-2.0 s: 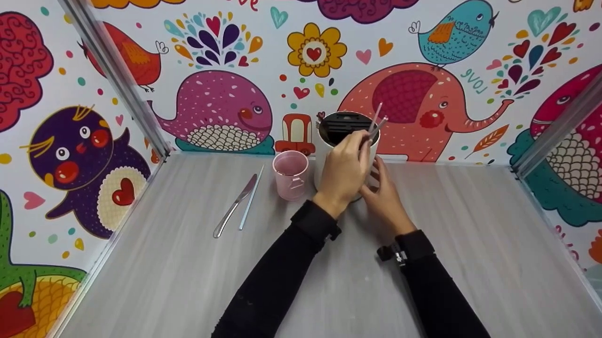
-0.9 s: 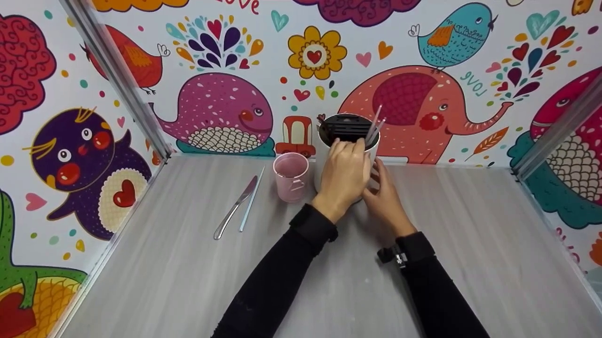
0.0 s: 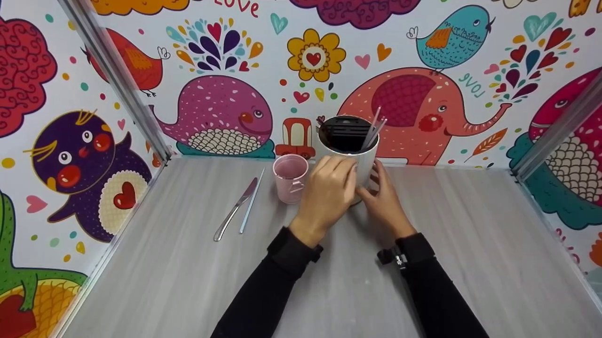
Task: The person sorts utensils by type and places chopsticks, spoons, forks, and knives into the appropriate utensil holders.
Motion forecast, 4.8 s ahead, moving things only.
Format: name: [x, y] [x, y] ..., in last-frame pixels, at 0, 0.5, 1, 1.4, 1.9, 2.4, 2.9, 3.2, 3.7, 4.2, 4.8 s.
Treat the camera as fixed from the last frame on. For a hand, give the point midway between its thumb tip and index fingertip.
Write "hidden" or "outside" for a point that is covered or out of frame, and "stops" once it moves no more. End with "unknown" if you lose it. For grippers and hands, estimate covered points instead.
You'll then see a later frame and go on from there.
pale blue chopstick: [252, 201] [252, 201] [252, 201] [252, 201] [257, 201] [256, 200] [244, 174] [236, 160] [245, 145] [301, 153] [343, 154]
left hand: [355, 169] [302, 170] [240, 174] [253, 203] [257, 206] [256, 203] [245, 177] [239, 166] [248, 152] [298, 160] [346, 156]

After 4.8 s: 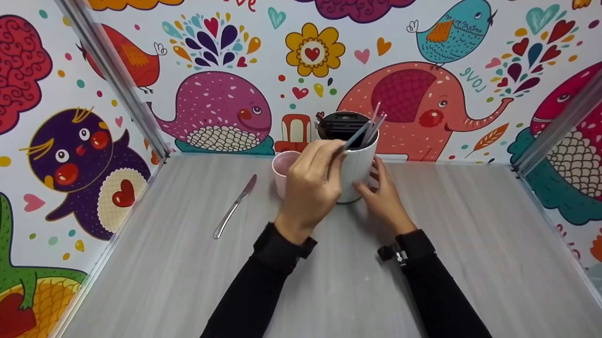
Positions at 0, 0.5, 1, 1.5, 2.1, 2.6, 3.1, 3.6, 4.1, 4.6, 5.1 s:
pale blue chopstick: [342, 150] [356, 145] [358, 141] [364, 142] [361, 143] [361, 140] [357, 144] stops
left hand: [345, 153] [364, 142] [361, 139] [367, 141] [364, 146] [360, 148] [344, 163] [294, 159] [238, 173] [233, 211] [241, 213]

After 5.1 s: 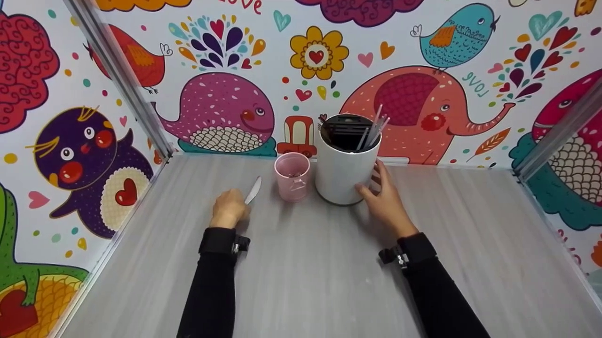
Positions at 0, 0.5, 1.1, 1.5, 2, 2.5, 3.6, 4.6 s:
silver table knife: [245, 204] [249, 200] [252, 171] [255, 161] [256, 147] [272, 155] [281, 171] [289, 175]
left hand: [243, 213] [250, 208] [252, 180] [257, 167] [258, 153] [273, 159] [279, 175] [263, 162]
right hand: [367, 175] [366, 175] [367, 175] [371, 177] [335, 197] [319, 197] [302, 193] [305, 203]

